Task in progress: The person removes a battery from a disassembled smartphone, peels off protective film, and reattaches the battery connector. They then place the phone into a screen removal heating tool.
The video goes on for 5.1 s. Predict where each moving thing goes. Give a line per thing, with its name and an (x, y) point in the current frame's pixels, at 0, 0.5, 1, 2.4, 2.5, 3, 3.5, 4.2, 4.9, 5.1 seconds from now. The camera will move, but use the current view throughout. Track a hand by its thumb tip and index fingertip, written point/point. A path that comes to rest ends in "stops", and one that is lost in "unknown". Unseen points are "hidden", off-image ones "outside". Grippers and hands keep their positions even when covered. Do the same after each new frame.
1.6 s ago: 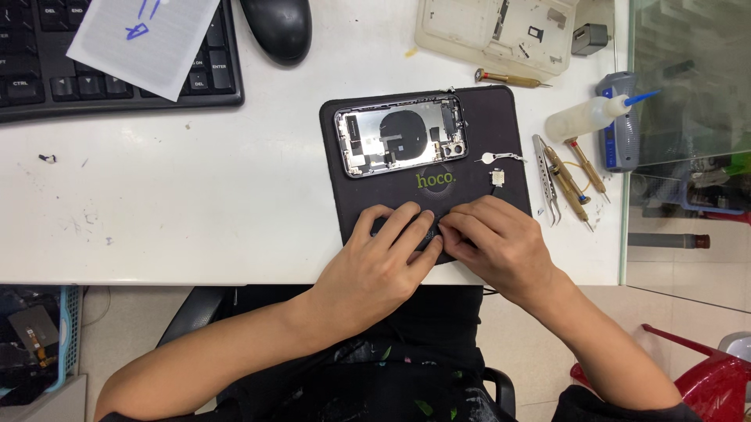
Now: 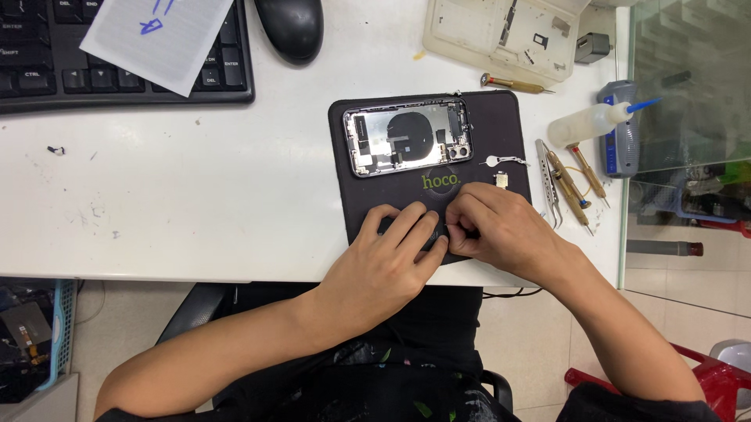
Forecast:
black phone battery: (411, 233) (410, 235) (411, 236) (417, 235) (416, 235) (414, 236) (451, 240) (596, 320) (336, 181) (166, 99)
small white film strip: hidden hidden hidden (445, 216) (445, 216) (475, 192) hidden hidden hidden hidden
left hand: (422, 259)/(436, 236) (423, 261)/(438, 237) (422, 260)/(436, 237) (421, 265)/(437, 240) (420, 265)/(437, 240) (410, 261)/(440, 230) (403, 252)/(414, 214) (452, 261)/(464, 248) (245, 125)/(234, 104) outside
right hand: (451, 231)/(458, 221) (458, 234)/(458, 222) (450, 231)/(453, 219) (447, 217)/(459, 208) (446, 215)/(459, 205) (484, 187)/(492, 182) (503, 227)/(501, 219) (552, 215)/(557, 226) (604, 240)/(595, 244) (583, 215)/(583, 209)

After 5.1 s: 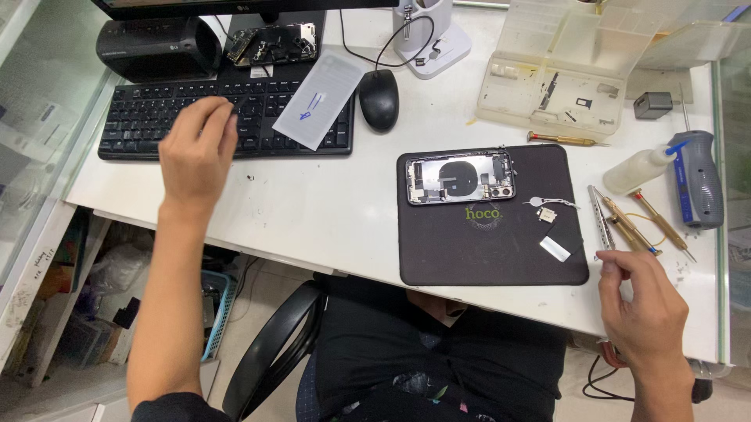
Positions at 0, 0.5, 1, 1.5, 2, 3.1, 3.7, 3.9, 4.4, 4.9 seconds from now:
black phone battery: (277, 159) (196, 129) (172, 126) stops
opened smartphone housing: (459, 178) (459, 178) (452, 187) (456, 194) (461, 264) (451, 289) (457, 296) (453, 318) (444, 311) (466, 252)
left hand: (231, 114)/(227, 107) (204, 137)/(201, 122) (416, 231)/(423, 166) (440, 227)/(455, 160) (470, 293)/(447, 233) (481, 316)/(467, 273) (488, 324)/(472, 281) (450, 346)/(475, 297) (409, 299)/(471, 301) (485, 292)/(454, 213)
right hand: (607, 262)/(605, 255) (590, 260)/(591, 259) (602, 267)/(601, 247) (598, 268)/(601, 251) (544, 288)/(544, 270) (489, 308)/(487, 289) (494, 313)/(499, 293) (543, 285)/(548, 256) (494, 258)/(496, 247) (520, 239)/(522, 233)

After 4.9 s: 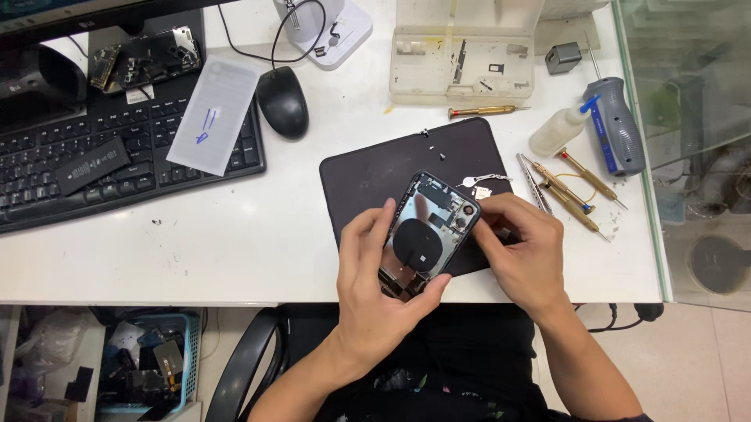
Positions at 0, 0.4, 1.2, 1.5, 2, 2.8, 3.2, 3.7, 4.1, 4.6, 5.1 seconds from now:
opened smartphone housing: (421, 238) (414, 214) (413, 209) (412, 212) (408, 200) stops
left hand: (440, 281)/(391, 206) (411, 235)/(383, 184) (382, 226)/(384, 191) (371, 232)/(378, 199) (379, 279)/(376, 268) (363, 77)/(343, 83) (411, 23)/(403, 16) outside outside (399, 10)/(403, 3) (399, 11)/(407, 5)
right hand: (471, 217)/(472, 210) (453, 233)/(451, 224) (452, 230)/(451, 219) (456, 234)/(449, 221) (486, 223)/(488, 213) (502, 223)/(504, 212) (498, 229)/(497, 217) (495, 228)/(495, 216) (495, 229)/(493, 217) stops

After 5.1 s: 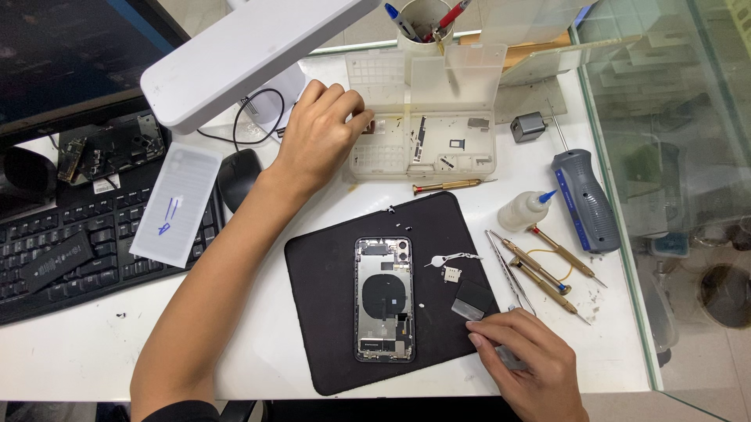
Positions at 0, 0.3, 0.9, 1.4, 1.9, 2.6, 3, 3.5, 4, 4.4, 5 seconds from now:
opened smartphone housing: (384, 299) (384, 299) (384, 299) (384, 299) (383, 348) (353, 349) (374, 340) (375, 350) stops
curved metal tweezers: (509, 274) (509, 274) (509, 274) (509, 274) (509, 274) (491, 283) (550, 329) (460, 381) (433, 370) (430, 364) (421, 366)
left hand: (361, 122)/(368, 116) (361, 125)/(363, 122) (397, 346)/(342, 281) (406, 348)/(336, 286) (404, 404)/(335, 346) (333, 415)/(337, 318) (353, 401)/(354, 311) (355, 403)/(357, 335) (356, 399)/(358, 336) (356, 402)/(359, 337) (354, 399)/(363, 342)
right hand: (476, 337)/(473, 326) (477, 336)/(473, 325) (467, 339)/(469, 321) (451, 333)/(451, 315) (428, 395)/(415, 361) (503, 312)/(515, 296) (533, 337)/(550, 323) (454, 401)/(437, 367) (421, 375)/(424, 357) (423, 368)/(419, 354) (418, 375)/(403, 356)

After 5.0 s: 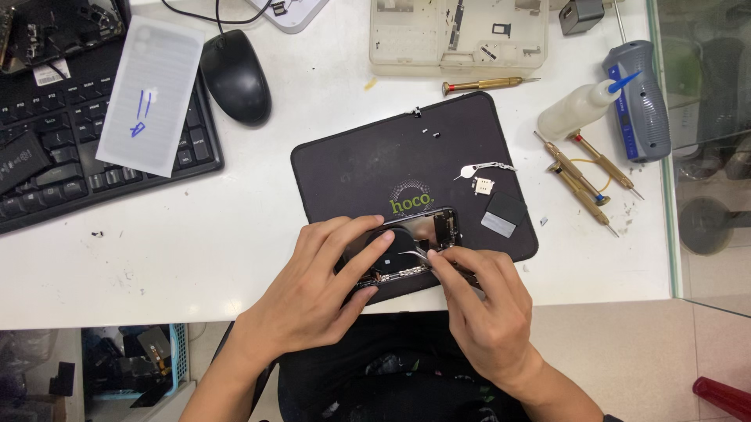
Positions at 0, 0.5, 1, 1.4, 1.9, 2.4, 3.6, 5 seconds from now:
opened smartphone housing: (393, 250) (398, 255) (407, 267) (410, 276) (411, 277) (414, 275) (415, 269) (411, 261)
curved metal tweezers: (439, 263) (444, 275) (512, 274) (451, 323) (453, 324) (463, 319) (440, 320) (408, 306)
left hand: (373, 291)/(389, 234) (378, 292)/(394, 250) (388, 296)/(400, 276) (398, 303)/(402, 296) (396, 306)/(403, 294) (393, 297)/(405, 274) (396, 298)/(397, 267) (390, 292)/(393, 259)
right hand: (443, 269)/(431, 249) (448, 281)/(438, 269) (498, 275)/(511, 267) (430, 313)/(445, 308) (423, 301)/(433, 294) (435, 290)/(431, 275) (403, 289)/(418, 270) (410, 285)/(392, 270)

